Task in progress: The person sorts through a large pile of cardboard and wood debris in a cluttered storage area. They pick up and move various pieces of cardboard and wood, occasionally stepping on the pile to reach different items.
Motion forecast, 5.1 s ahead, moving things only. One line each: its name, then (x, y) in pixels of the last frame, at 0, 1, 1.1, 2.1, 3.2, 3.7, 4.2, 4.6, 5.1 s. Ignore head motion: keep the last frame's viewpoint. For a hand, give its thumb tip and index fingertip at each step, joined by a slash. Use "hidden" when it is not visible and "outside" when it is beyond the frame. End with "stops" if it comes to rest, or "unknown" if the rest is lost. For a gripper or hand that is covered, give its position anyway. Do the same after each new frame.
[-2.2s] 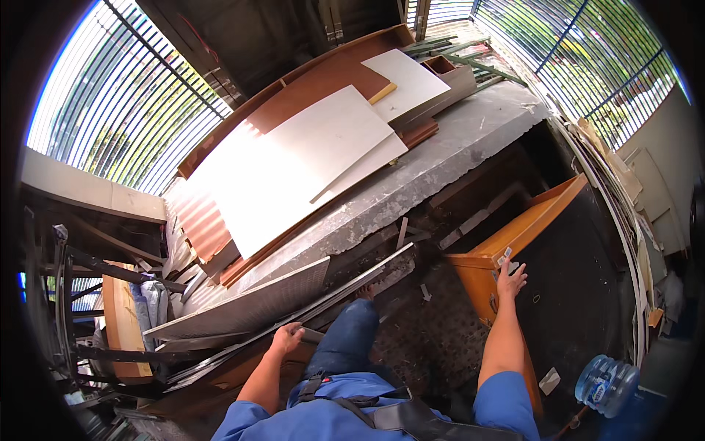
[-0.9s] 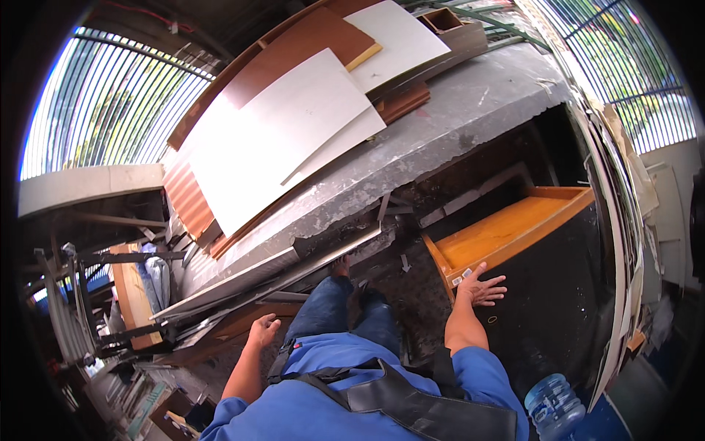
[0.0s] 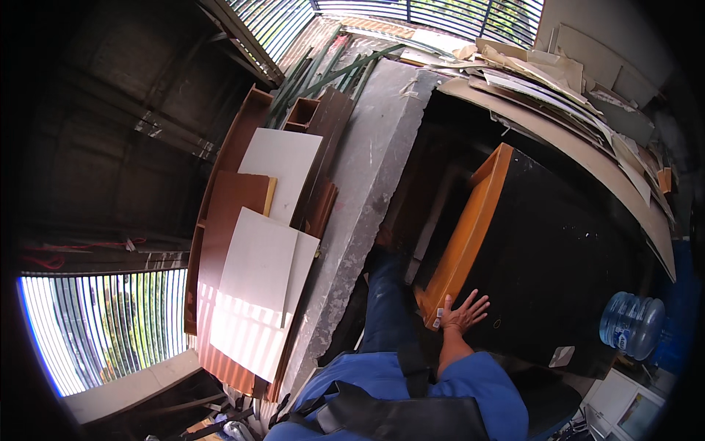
left hand: (298, 410)/(294, 407) (248, 229)/(246, 224) (249, 226)/(246, 223) (383, 89)/(375, 91) (400, 50)/(390, 53) (418, 50)/(405, 55) (454, 60)/(440, 60) (453, 79)/(438, 67) (441, 79)/(428, 68)
right hand: (450, 296)/(480, 290) (503, 152)/(525, 155) (503, 151)/(525, 155) (499, 155)/(520, 162) (515, 127)/(529, 145) (513, 135)/(526, 152) (528, 112)/(528, 126) (526, 103)/(521, 120) (518, 103)/(516, 117)

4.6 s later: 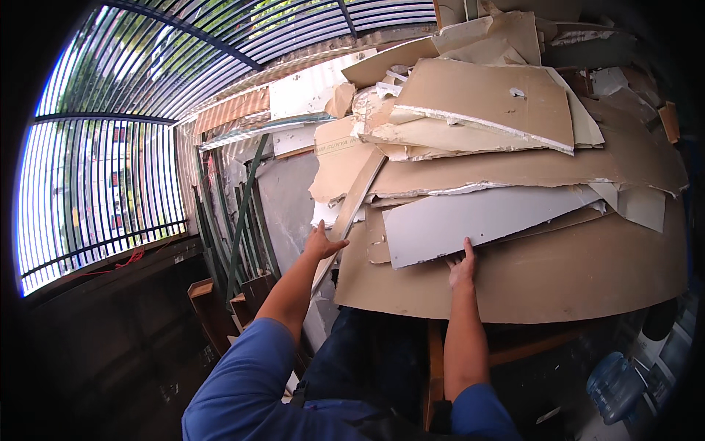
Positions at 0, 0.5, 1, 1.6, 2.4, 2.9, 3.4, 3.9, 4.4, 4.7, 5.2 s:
large torn brown drywall sheet with green print: (507, 171) (507, 171) (507, 171) (507, 171) (507, 171) (471, 175) (493, 171) (513, 175) (517, 197) (517, 203) (534, 194)
narrow grey-white drywall panel: (485, 218) (487, 213) (486, 209) (485, 210) (486, 218) (474, 221) (480, 221) (499, 237) (532, 295) (529, 302) (532, 293)
smaller brown drywall piece: (378, 240) (378, 240) (378, 240) (378, 240) (378, 240) (373, 239) (377, 238) (382, 264) (417, 338) (426, 339) (423, 335)
left hand: (346, 243)/(318, 221) (331, 307)/(306, 281) (310, 376)/(282, 353) (312, 369)/(290, 348) (334, 195)/(310, 193) (320, 180)/(304, 192) (326, 186)/(330, 191) (323, 209)/(333, 214) (329, 294)/(333, 289) (342, 313)/(352, 312) (337, 302)/(323, 301)
right hand: (466, 237)/(466, 240) (455, 225)/(458, 230) (452, 222)/(456, 227) (452, 222)/(451, 230) (463, 229)/(463, 227) (473, 235)/(467, 230) (466, 235)/(470, 230) (473, 256)/(479, 252) (509, 325)/(511, 316) (509, 330)/(509, 326) (508, 323)/(509, 329)

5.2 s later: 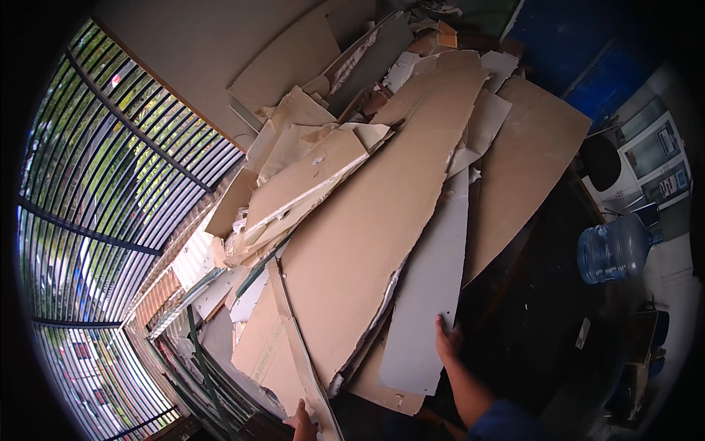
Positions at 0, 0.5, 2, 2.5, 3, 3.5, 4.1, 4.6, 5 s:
large torn brown drywall sheet with green print: (369, 215) (370, 226) (376, 242) (369, 260) (388, 273) (410, 280) (418, 283) (395, 281) (404, 276)
narrow grey-white drywall panel: (432, 281) (429, 283) (444, 290) (440, 298) (473, 293) (506, 294) (511, 289) (507, 288) (512, 294)
smaller brown drywall piece: (372, 380) (370, 379) (380, 392) (373, 393) (423, 396) (460, 404) (464, 407) (470, 408) (472, 415)
left hand: (298, 399)/(292, 406) (281, 380)/(267, 395) unknown
right hand: (437, 318)/(451, 321) (435, 319)/(442, 337) (457, 302)/(462, 308) (453, 311)/(455, 310) (488, 311)/(492, 306) (519, 313)/(523, 308) (524, 301)/(528, 298) (524, 297)/(526, 293) (525, 303)/(527, 303)

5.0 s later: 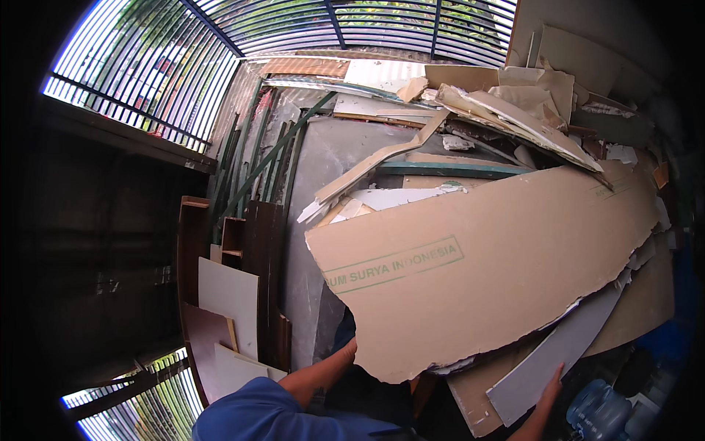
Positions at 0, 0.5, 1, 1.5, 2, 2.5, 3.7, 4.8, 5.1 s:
large torn brown drywall sheet with green print: (501, 259) (522, 256) (538, 245) (526, 243) (544, 239) (533, 223) (536, 233) (546, 238) (538, 248)
narrow grey-white drywall panel: (564, 347) (564, 343) (572, 335) (588, 338) (588, 338) (576, 332) (551, 386) (572, 359) (572, 359)
smaller brown drywall piece: (476, 391) (495, 384) stops
right hand: (561, 364)/(552, 370) (561, 362)/(557, 366) (558, 362)/(565, 372) (583, 302)/(594, 313) (570, 293)/(562, 304) (578, 336)/(590, 345) (550, 405)/(532, 410) (573, 270)/(569, 267) (565, 287)/(567, 285)

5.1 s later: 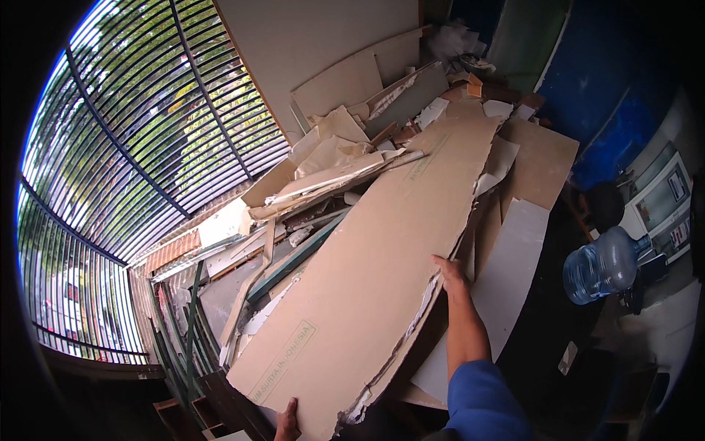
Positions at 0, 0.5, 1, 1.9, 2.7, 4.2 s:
large torn brown drywall sheet with green print: (380, 259) (405, 297) (431, 283) (422, 290) (449, 246) (449, 246)
left hand: (293, 398)/(293, 393) (275, 420)/(272, 412) (353, 399)/(336, 397) (310, 427)/(291, 421) outside outside
right hand: (434, 258)/(438, 254) (470, 326)/(476, 320) (529, 277)/(539, 285) (451, 294)/(467, 272) (443, 313)/(459, 289) (260, 231)/(285, 217)

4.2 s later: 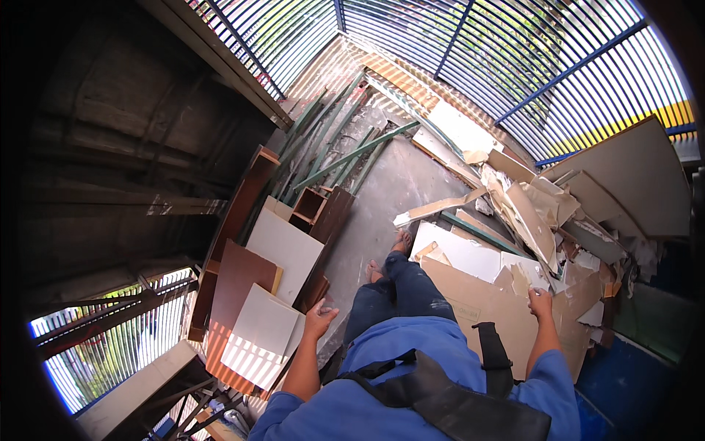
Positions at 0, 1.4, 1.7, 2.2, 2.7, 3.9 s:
left hand: (336, 311)/(321, 299) (270, 328)/(256, 322) (272, 246)/(256, 235) (349, 236)/(332, 222) (404, 152)/(386, 142) (480, 99)/(473, 90)
right hand: (530, 290)/(533, 290) (496, 325)/(498, 324) (465, 340)/(468, 335) (518, 260)/(520, 258) (514, 274)/(515, 276) (479, 252)/(493, 256)

